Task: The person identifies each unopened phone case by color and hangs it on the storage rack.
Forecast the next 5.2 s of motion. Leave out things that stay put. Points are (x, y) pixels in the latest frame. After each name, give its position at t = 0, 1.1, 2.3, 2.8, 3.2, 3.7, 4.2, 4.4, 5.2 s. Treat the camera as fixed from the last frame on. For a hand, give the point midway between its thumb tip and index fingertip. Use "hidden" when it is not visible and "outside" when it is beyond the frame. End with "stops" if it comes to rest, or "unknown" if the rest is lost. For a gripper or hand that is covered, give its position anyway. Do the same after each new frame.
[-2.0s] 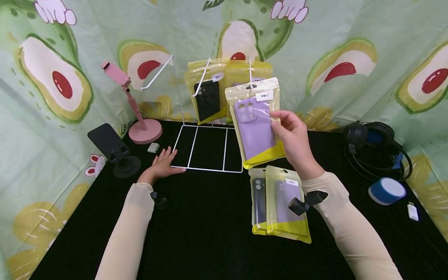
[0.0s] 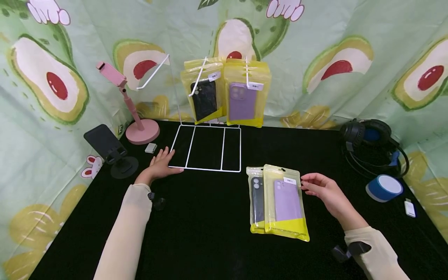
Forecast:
purple phone case in yellow packaging: (285, 202) (283, 201) (271, 171) (255, 147) (249, 130) (246, 120) (246, 121) (245, 109) (245, 109)
right hand: (300, 179) (289, 192) (287, 163) (275, 142) (268, 124) (261, 113) (268, 122) (273, 131) (287, 184)

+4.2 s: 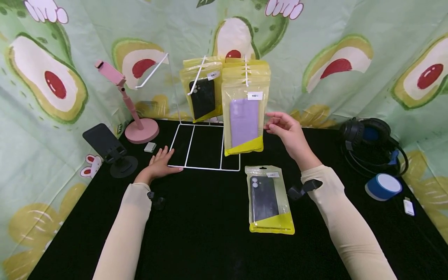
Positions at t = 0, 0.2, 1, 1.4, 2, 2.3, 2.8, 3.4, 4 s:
purple phone case in yellow packaging: (244, 119) (243, 107) stops
black phone case in yellow packaging: (268, 199) (268, 199) (268, 199) (265, 197) (262, 195) (245, 184) (212, 156) (200, 133) (203, 116)
right hand: (267, 121) (272, 130) (286, 183) (280, 190) (273, 182) (258, 172) (232, 148) (217, 127) (220, 114)

